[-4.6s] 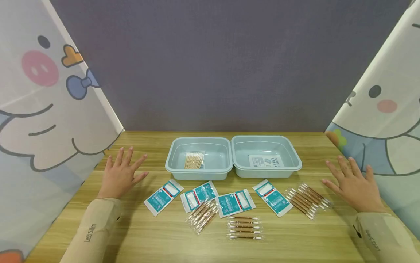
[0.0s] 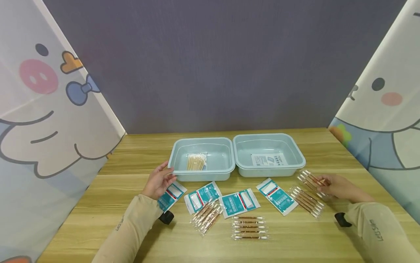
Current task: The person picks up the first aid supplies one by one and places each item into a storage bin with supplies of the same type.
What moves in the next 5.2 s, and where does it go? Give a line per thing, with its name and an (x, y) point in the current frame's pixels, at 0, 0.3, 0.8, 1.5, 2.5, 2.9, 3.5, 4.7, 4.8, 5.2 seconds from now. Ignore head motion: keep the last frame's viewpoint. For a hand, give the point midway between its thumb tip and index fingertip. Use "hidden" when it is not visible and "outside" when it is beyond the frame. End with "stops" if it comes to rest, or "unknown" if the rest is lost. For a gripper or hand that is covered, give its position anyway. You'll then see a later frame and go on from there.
clear pack of brown iodine swabs: (312, 183) (306, 183) (297, 185) (278, 183) (260, 174) (251, 168) (241, 162) (209, 151) (208, 151) hidden
right hand: (321, 189) (317, 192) (304, 192) (286, 190) (265, 179) (258, 173) (245, 167) (212, 153) (210, 153) unknown

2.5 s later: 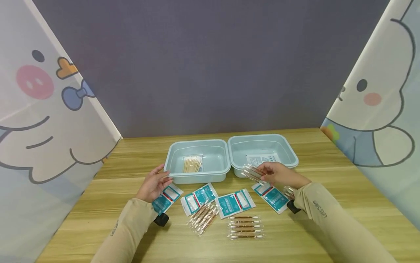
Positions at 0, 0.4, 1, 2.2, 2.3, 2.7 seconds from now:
clear pack of brown iodine swabs: (255, 174) (246, 168) (236, 162) (205, 153) (204, 152) hidden
right hand: (260, 179) (253, 173) (240, 167) (207, 154) (206, 154) unknown

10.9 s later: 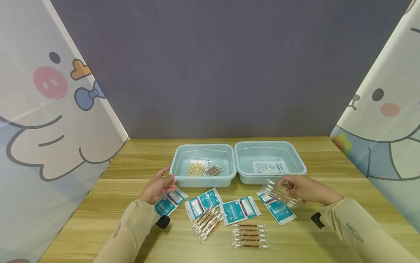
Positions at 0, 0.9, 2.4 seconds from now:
clear pack of brown iodine swabs: (281, 194) (251, 174) hidden
right hand: (284, 195) (256, 175) unknown

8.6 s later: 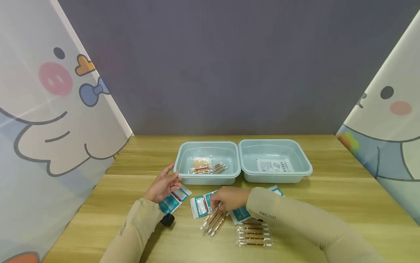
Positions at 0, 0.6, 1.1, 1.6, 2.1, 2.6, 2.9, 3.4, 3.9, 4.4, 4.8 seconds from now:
clear pack of brown iodine swabs: (215, 221) (220, 215) (224, 213) (237, 210) (240, 207) (235, 194) (230, 180) (219, 161) (216, 155) (213, 149) (210, 148)
right hand: (217, 216) (222, 211) (227, 208) (237, 205) (238, 202) (234, 188) (232, 174) (226, 155) (219, 151) (217, 146) (214, 145)

